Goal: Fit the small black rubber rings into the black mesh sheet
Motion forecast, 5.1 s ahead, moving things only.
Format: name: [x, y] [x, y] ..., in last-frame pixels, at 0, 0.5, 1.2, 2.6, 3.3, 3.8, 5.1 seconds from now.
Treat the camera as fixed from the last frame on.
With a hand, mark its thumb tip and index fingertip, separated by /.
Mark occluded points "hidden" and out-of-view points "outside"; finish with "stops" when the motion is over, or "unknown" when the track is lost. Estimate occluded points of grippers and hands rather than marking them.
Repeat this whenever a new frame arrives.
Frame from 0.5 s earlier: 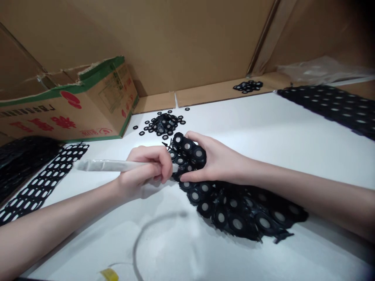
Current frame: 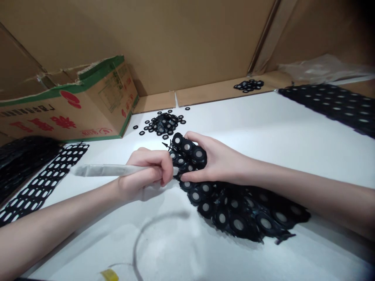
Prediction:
black rubber sheet of moulded rings: [233, 203] [231, 203] [235, 204] [229, 198] stops
white pen-shaped tool: [125, 170] [133, 167] [138, 162] [129, 152] [144, 164] [144, 170] [135, 154]
left hand: [164, 173]/[162, 185] [165, 178]/[160, 189] [162, 182]/[161, 187] [162, 153]/[162, 157] [173, 159]/[175, 169] [171, 161]/[172, 172] [165, 159]/[165, 165]
right hand: [181, 177]/[177, 142] [179, 179]/[173, 146] [184, 189]/[172, 152] [184, 148]/[188, 153] [190, 151]/[190, 154] [189, 152]/[190, 155] [183, 160]/[189, 161]

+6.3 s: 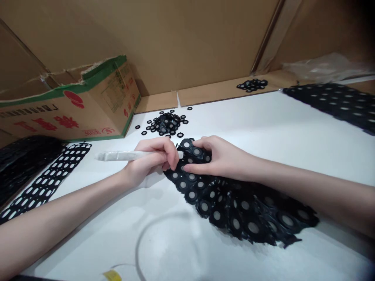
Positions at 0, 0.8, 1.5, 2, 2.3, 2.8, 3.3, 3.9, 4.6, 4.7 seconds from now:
white pen-shaped tool: [139, 156] [139, 157] [140, 156] [142, 160] [135, 157] [139, 152] [140, 151] [139, 148] [140, 146] [140, 150]
left hand: [168, 160]/[169, 165] [168, 166]/[165, 175] [167, 168]/[163, 176] [172, 164]/[173, 171] [165, 166]/[163, 175] [166, 164]/[163, 171] [166, 168]/[162, 175] [158, 162]/[155, 165] [166, 150]/[166, 155] [168, 151]/[170, 157]
right hand: [184, 169]/[202, 161] [185, 169]/[203, 161] [185, 170]/[198, 163] [182, 174]/[203, 163] [182, 170]/[205, 162] [183, 171]/[206, 161] [184, 171]/[201, 164] [182, 167]/[192, 161] [186, 151]/[188, 151] [187, 151]/[189, 152]

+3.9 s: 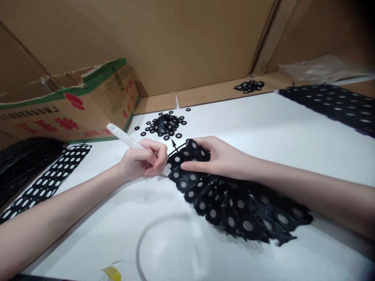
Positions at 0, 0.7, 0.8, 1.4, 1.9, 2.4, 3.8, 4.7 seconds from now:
white pen-shaped tool: [138, 148] [139, 147] [139, 151] [148, 158] [149, 157] [140, 146] [140, 151] [134, 156]
left hand: [157, 162]/[154, 166] [164, 151]/[164, 155] [167, 151]/[168, 157] [171, 155]/[171, 165] [171, 156]/[169, 166] [166, 152]/[166, 157] [167, 156]/[167, 164] [162, 162]/[160, 172]
right hand: [180, 167]/[190, 161] [185, 151]/[186, 151] [185, 152]/[187, 153] [188, 150]/[190, 153] [187, 151]/[188, 155] [183, 157]/[190, 159] [178, 166]/[186, 159] [181, 161]/[187, 164]

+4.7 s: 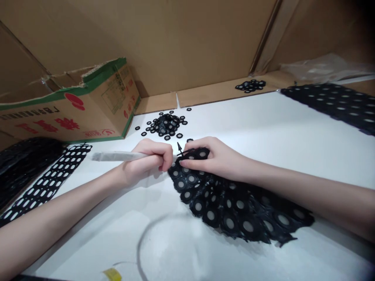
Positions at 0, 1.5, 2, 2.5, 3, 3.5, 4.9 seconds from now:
black rubber sheet of moulded rings: [233, 201] [235, 202] [234, 203] [235, 205] [236, 206] [237, 208] hidden
white pen-shaped tool: [135, 157] [122, 149] [124, 152] [133, 150] [137, 143] [81, 133] [95, 148]
left hand: [163, 162]/[161, 173] [158, 157]/[157, 166] [160, 162]/[159, 172] [164, 169]/[155, 178] [156, 162]/[149, 166] [95, 145]/[93, 139] unknown
right hand: [181, 161]/[187, 164] [181, 167]/[185, 166] [180, 172]/[181, 168] [184, 176]/[188, 175] [184, 178]/[192, 177] [182, 177]/[192, 174] unknown

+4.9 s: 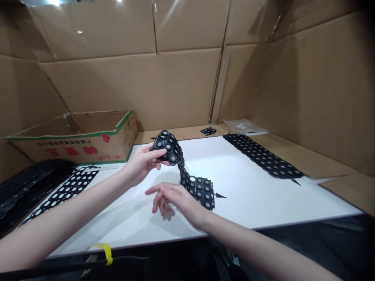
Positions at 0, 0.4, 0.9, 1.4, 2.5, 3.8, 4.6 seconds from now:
black rubber sheet of moulded rings: [185, 175] [144, 174] [161, 205] [160, 188] stops
left hand: [168, 151]/[165, 152] [124, 180]/[122, 176] [138, 224]/[144, 229] [163, 156]/[167, 150] [162, 151]/[163, 155] [161, 154]/[164, 158] [147, 142]/[149, 144]
right hand: [161, 185]/[149, 193] [178, 162]/[169, 170] [159, 158]/[161, 158] [159, 158]/[161, 161] [161, 161]/[170, 165] [162, 160]/[166, 166] [162, 160]/[164, 164]

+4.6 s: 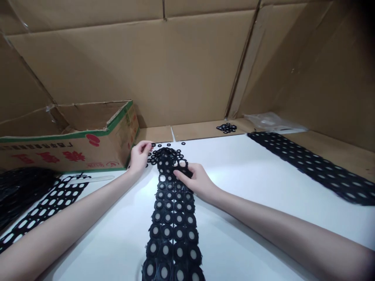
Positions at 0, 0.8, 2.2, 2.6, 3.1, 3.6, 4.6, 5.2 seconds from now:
small black rubber ring: hidden hidden hidden [169, 158] [150, 144] hidden hidden hidden
left hand: [151, 144]/[154, 146] [172, 164]/[178, 162] [173, 161]/[172, 167] [169, 155]/[167, 161] [150, 142]/[153, 146] [163, 154]/[167, 150] [173, 165]/[177, 166] [173, 160]/[171, 170]
right hand: [174, 171]/[176, 177] [172, 173]/[175, 169] [173, 174]/[176, 179] [173, 176]/[180, 181] [173, 176]/[178, 178] [175, 168]/[176, 168] [175, 173]/[178, 175] [175, 175]/[180, 177]

